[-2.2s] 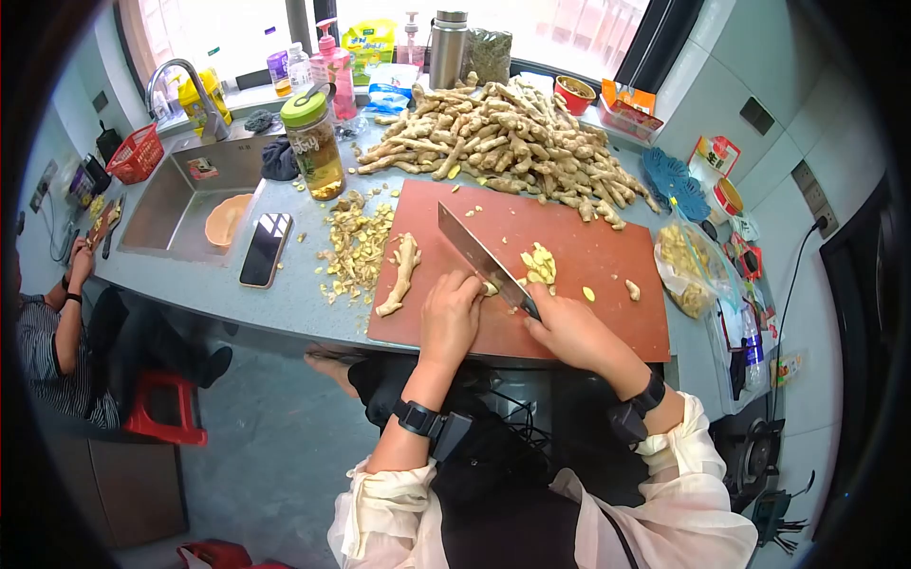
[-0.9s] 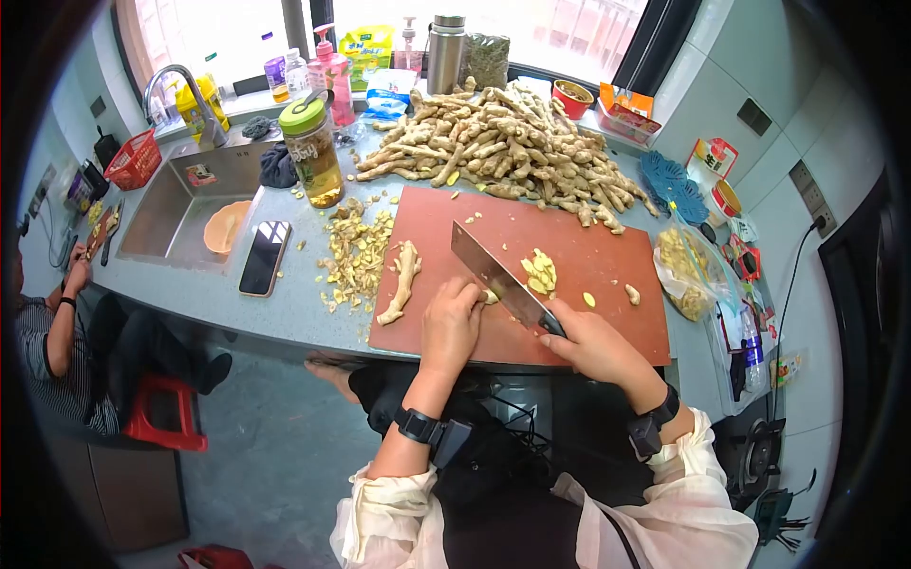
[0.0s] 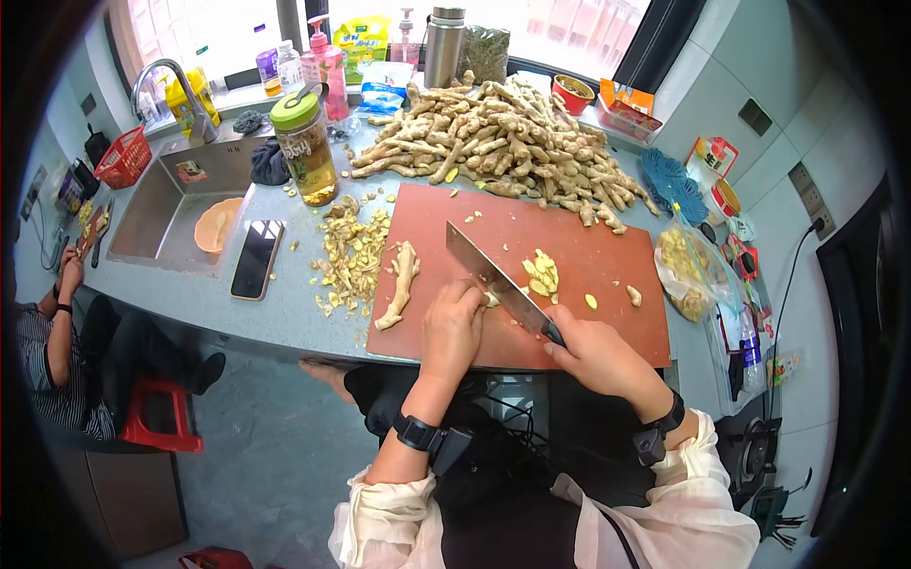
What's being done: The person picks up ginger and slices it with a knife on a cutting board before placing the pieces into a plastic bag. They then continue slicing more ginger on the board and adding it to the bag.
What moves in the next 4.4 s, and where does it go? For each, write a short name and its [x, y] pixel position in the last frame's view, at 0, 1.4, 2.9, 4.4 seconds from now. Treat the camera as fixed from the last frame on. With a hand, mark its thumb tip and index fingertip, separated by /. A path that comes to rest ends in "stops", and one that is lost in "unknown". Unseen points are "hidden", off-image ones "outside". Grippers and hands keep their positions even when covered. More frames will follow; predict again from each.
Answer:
cleaver with black handle: [500, 283] [503, 286] [504, 261] [495, 282]
right hand: [550, 348]/[555, 325] [547, 353]/[558, 333] [544, 329]/[546, 304] [540, 351]/[549, 329]

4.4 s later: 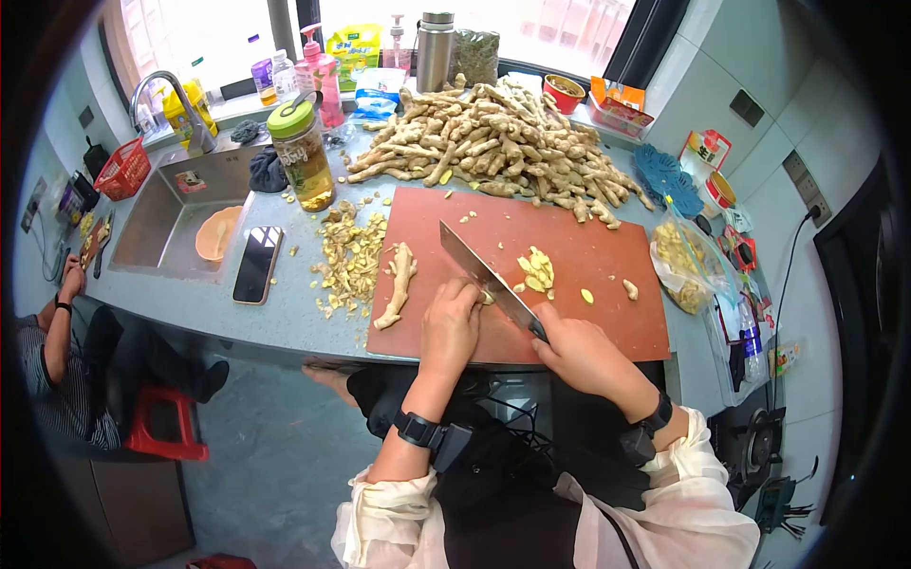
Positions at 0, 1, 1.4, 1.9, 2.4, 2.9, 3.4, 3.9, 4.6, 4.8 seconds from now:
right hand: [536, 346]/[545, 323] [544, 346]/[557, 330] [522, 321]/[534, 306] [534, 328]/[536, 299] [551, 345]/[554, 322] [536, 334]/[544, 315] [541, 338]/[548, 321] [544, 337]/[538, 304] [542, 341]/[535, 306] [527, 323]/[531, 296]

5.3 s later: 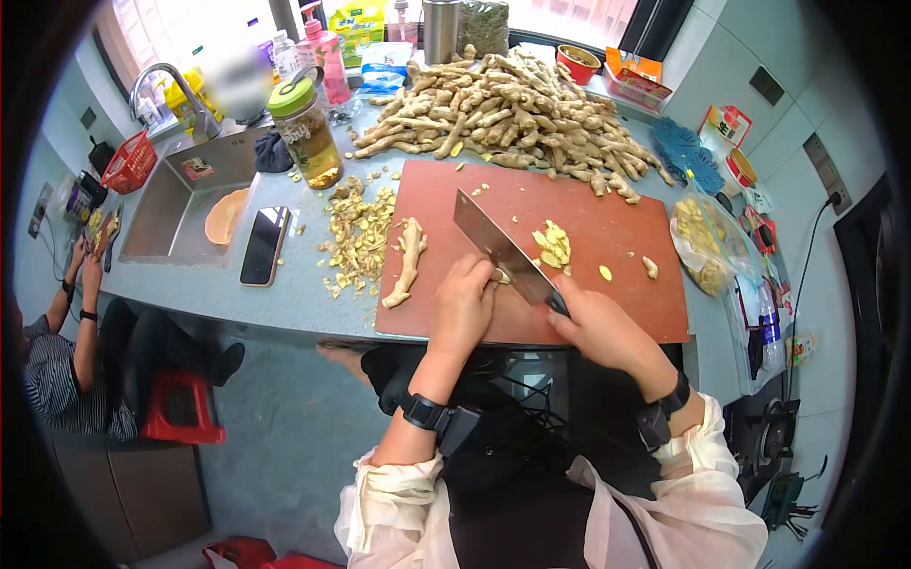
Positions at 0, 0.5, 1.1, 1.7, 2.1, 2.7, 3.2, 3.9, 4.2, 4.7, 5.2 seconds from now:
cleaver with black handle: [505, 252] [523, 246] [517, 254] [504, 247] [512, 253] [513, 257] [503, 248] [514, 257] [494, 235] [516, 251] [514, 254]
right hand: [551, 314]/[563, 297] [561, 311]/[563, 281] [566, 324]/[572, 302] [549, 311]/[555, 286] [560, 322]/[567, 298] [559, 325]/[568, 304] [546, 312]/[559, 294] [559, 320]/[559, 296] [533, 303]/[543, 282] [566, 322]/[564, 295] [561, 323]/[566, 300]

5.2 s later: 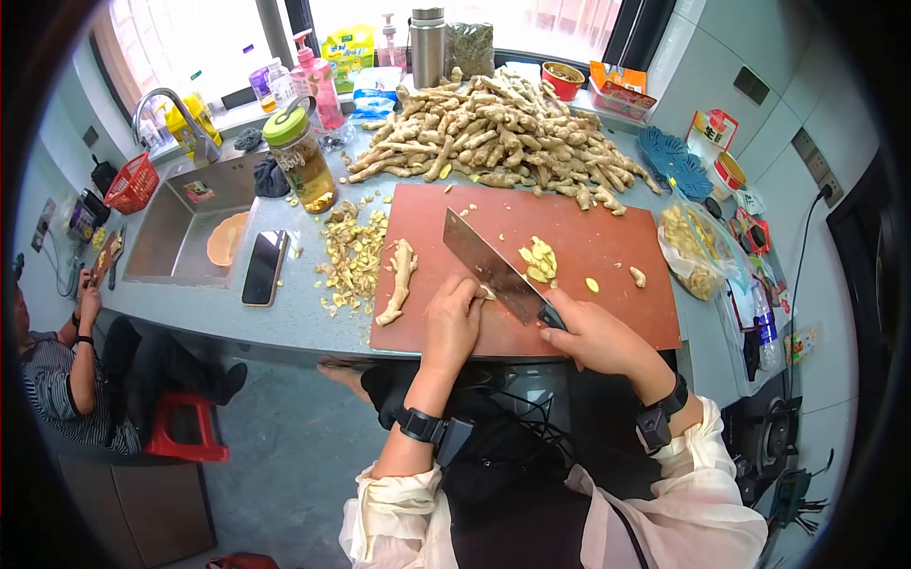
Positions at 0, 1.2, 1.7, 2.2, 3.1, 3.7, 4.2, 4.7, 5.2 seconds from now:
cleaver with black handle: [498, 270] [482, 256] [495, 270] [482, 257] [512, 271] [506, 272] [498, 274] [493, 272] [484, 266]
right hand: [545, 334]/[551, 313] [525, 314]/[522, 283] [539, 338]/[550, 317] [524, 320]/[532, 301] [559, 338]/[561, 319] [556, 337]/[558, 321] [547, 339]/[555, 321] [543, 339]/[550, 316] [527, 329]/[538, 308]

